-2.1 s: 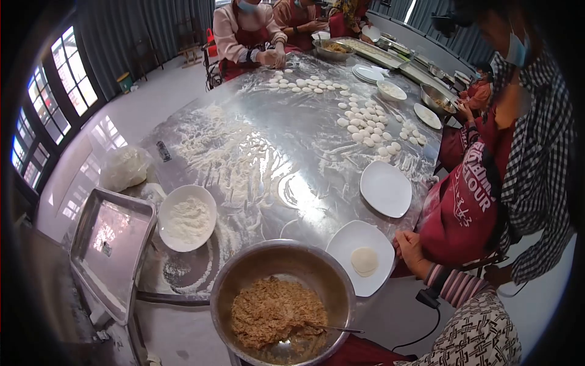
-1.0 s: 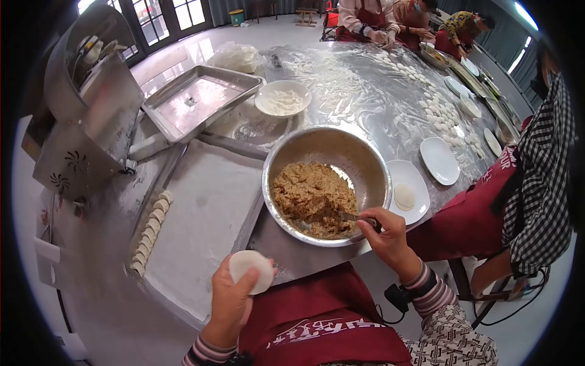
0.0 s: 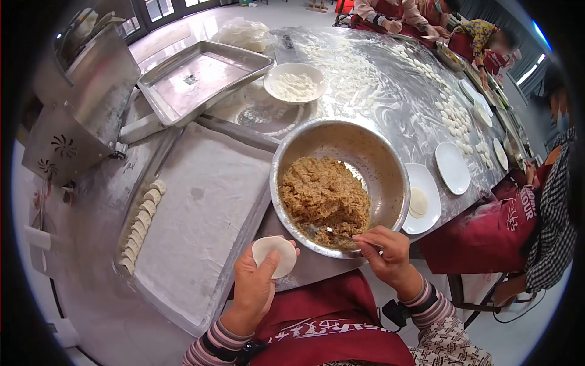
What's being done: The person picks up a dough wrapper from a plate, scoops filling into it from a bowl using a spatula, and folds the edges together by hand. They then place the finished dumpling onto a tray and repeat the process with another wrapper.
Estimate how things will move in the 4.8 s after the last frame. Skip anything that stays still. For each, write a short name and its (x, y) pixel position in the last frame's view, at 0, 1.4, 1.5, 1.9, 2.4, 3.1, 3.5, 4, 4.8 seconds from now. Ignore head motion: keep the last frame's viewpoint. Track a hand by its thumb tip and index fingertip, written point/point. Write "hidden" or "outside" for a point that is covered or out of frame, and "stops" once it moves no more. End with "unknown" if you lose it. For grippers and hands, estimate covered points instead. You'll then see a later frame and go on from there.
round dumpling wrapper: (274, 256) (259, 251) (260, 252) (252, 251) (296, 225) (304, 228) (305, 230) (309, 232) (301, 232)
flat metal spatula: (346, 237) (344, 221) (340, 224) (345, 219) (351, 209) (338, 241) (327, 250) (327, 245) (322, 264)
left hand: (278, 250)/(280, 239) (259, 246)/(264, 231) (260, 247)/(265, 232) (250, 245)/(256, 230) (265, 205)/(298, 199) (271, 209)/(305, 197) (273, 213)/(309, 204) (276, 215)/(313, 208) (268, 217)/(305, 205)
right hand: (361, 243)/(359, 237) (356, 224)/(353, 220) (347, 226)/(344, 220) (363, 211)/(356, 212) (386, 199)/(375, 198) (354, 284)/(358, 277) (346, 289)/(348, 283) (345, 285)/(347, 281) (342, 302)/(342, 297)

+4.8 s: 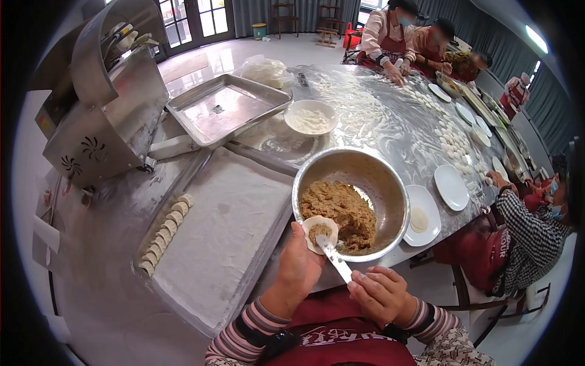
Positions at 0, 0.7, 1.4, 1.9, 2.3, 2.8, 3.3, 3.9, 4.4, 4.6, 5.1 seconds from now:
round dumpling wrapper: (319, 234) (318, 245) (323, 260) (330, 260) (332, 267) (327, 273) (332, 272) (328, 274) (328, 276) (327, 277) (326, 272)
flat metal spatula: (336, 260) (375, 223) (405, 237) (397, 236) (391, 236) stops
left hand: (293, 220)/(321, 214) (287, 225)/(326, 227) (293, 241)/(328, 242) (300, 238)/(337, 238) (305, 245)/(339, 246) (331, 282)/(328, 256) (338, 281)/(335, 257) (335, 281)/(331, 261) (333, 280)/(333, 263) (333, 281)/(328, 261) (331, 278)/(327, 259)
right hand: (353, 291)/(354, 284) (409, 212)/(404, 211) (405, 234)/(411, 228) (361, 285)/(373, 273) (347, 282)/(351, 276) (344, 271)/(354, 256) (342, 276)/(346, 262) (342, 275)/(345, 268) (337, 277)/(341, 267) stops

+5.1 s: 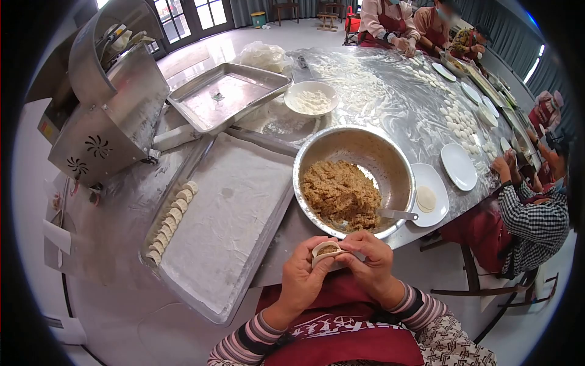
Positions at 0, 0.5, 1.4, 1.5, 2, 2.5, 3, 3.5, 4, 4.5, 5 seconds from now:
flat metal spatula: (395, 214) (395, 214) (395, 214) (395, 214) (395, 214) (395, 214) (395, 214) (391, 216) (390, 221) (378, 236) (366, 252)
right hand: (338, 256)/(341, 244) (339, 257)/(343, 249) (338, 258)/(344, 252) (338, 256)/(345, 251) (339, 255)/(343, 248) (338, 258)/(344, 253) (344, 255)/(356, 231) (391, 222)/(398, 212) (419, 225)/(417, 221) unknown

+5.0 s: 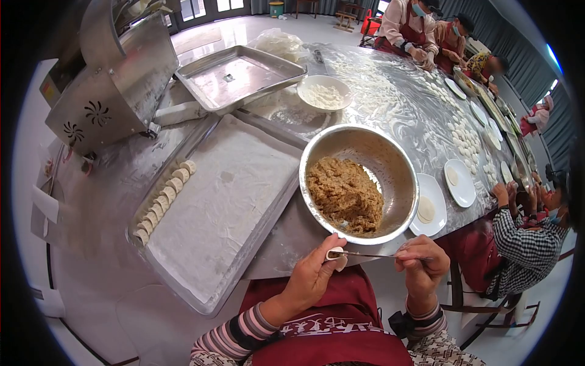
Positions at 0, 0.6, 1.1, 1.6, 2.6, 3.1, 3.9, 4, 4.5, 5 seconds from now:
flat metal spatula: (373, 255) (373, 237) (393, 215) (376, 213) (376, 248) (376, 235) (377, 204) (376, 207) (397, 245) (377, 252)
right hand: (407, 258)/(403, 254) (405, 226)/(395, 229) (432, 228)/(427, 221) (388, 234)/(387, 225) (414, 242)/(406, 240) (414, 225)/(403, 225) (384, 226)/(384, 215) (385, 231)/(384, 221) (438, 245)/(428, 238) (418, 247)/(407, 243)

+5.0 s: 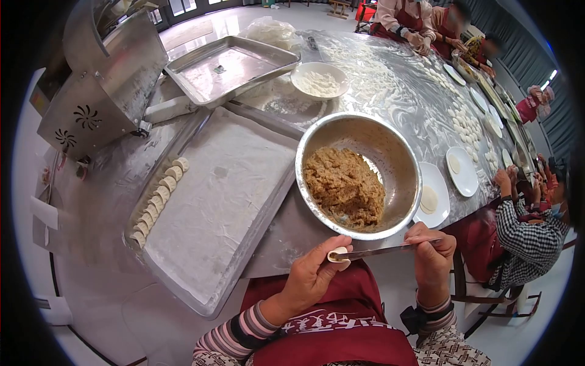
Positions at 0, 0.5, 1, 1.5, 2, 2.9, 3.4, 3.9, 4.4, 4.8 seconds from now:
flat metal spatula: (379, 251) (382, 249) (413, 204) (399, 216) stops
left hand: (340, 263)/(344, 236) (342, 260)/(342, 235) (338, 259)/(341, 234) (343, 260)/(347, 236) (335, 259)/(340, 232) (336, 263)/(336, 231) (336, 265)/(331, 229) (334, 268)/(344, 248) (336, 263)/(340, 243) (333, 261)/(335, 240)
right hand: (423, 246)/(411, 241) (429, 250)/(418, 242) (445, 220)/(443, 214) (384, 246)/(397, 228) (340, 260)/(344, 249) (338, 254)/(339, 247) (336, 253)/(343, 247) (322, 273)/(313, 254) (320, 274)/(315, 262) (320, 275)/(311, 256)

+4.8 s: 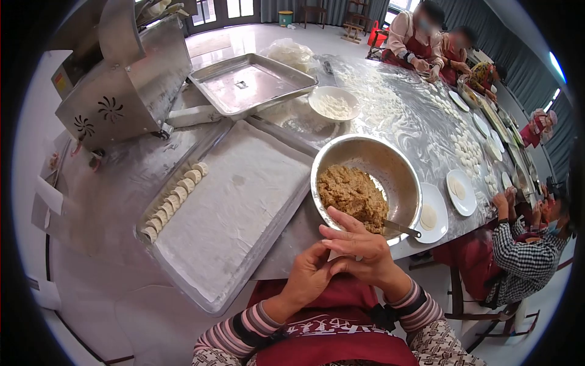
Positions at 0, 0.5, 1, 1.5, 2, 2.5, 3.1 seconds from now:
round dumpling wrapper: hidden hidden hidden (329, 255) (338, 248) (339, 247) (334, 245)
left hand: (342, 261)/(344, 243) (338, 259)/(339, 239) (336, 258)/(336, 235) (338, 257)/(338, 235) (344, 255)/(343, 230) (343, 252)/(340, 229) (345, 250)/(339, 229)
right hand: (331, 271)/(324, 252) (326, 267)/(320, 255) (326, 266)/(321, 251) (330, 264)/(328, 247) (336, 257)/(336, 240) (337, 253)/(342, 234) (341, 248)/(346, 235)

